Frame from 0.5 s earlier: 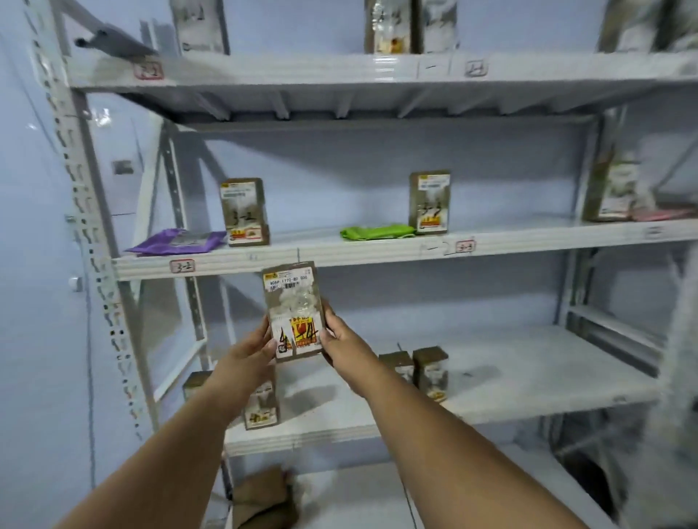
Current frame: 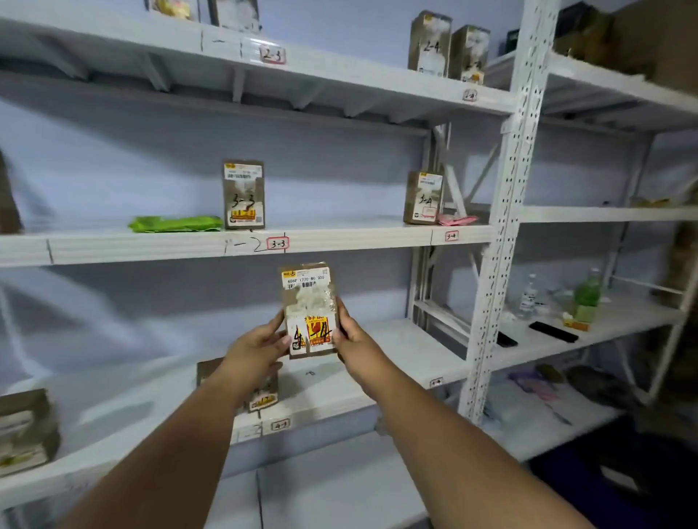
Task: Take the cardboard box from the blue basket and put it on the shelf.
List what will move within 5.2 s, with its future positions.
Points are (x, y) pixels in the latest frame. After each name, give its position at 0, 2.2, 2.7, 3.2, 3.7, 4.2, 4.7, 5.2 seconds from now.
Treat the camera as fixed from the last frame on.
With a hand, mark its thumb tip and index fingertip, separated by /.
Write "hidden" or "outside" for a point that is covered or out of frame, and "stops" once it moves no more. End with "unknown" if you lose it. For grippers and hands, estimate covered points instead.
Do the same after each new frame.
cardboard box with yellow and red sticker: (309, 310) (432, 338) stops
left hand: (290, 338)/(289, 309) (391, 346)/(378, 343) (88, 433)/(44, 431) unknown
right hand: (331, 331)/(332, 299) (435, 351)/(431, 354) (191, 368)/(194, 389) outside outside outside outside outside

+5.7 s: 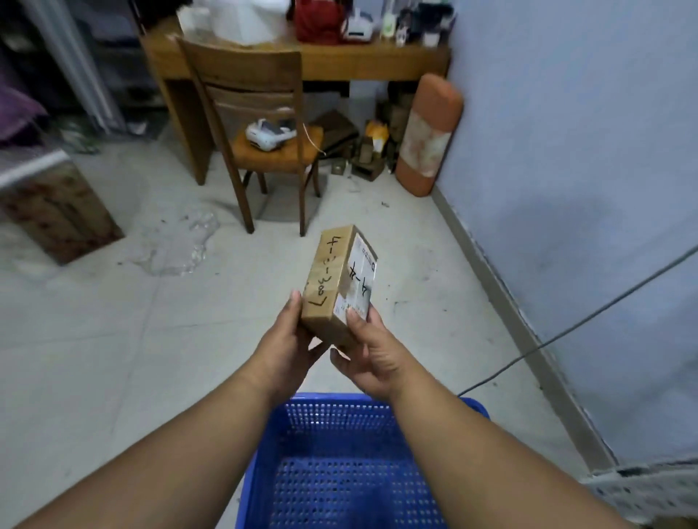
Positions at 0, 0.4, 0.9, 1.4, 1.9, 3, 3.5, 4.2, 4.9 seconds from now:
cardboard box with white 4-4 label: (340, 286) (374, 18) hidden hidden hidden hidden hidden hidden hidden
left hand: (307, 294)/(335, 290) outside unknown
right hand: (342, 314)/(342, 295) (418, 66)/(435, 18) unknown

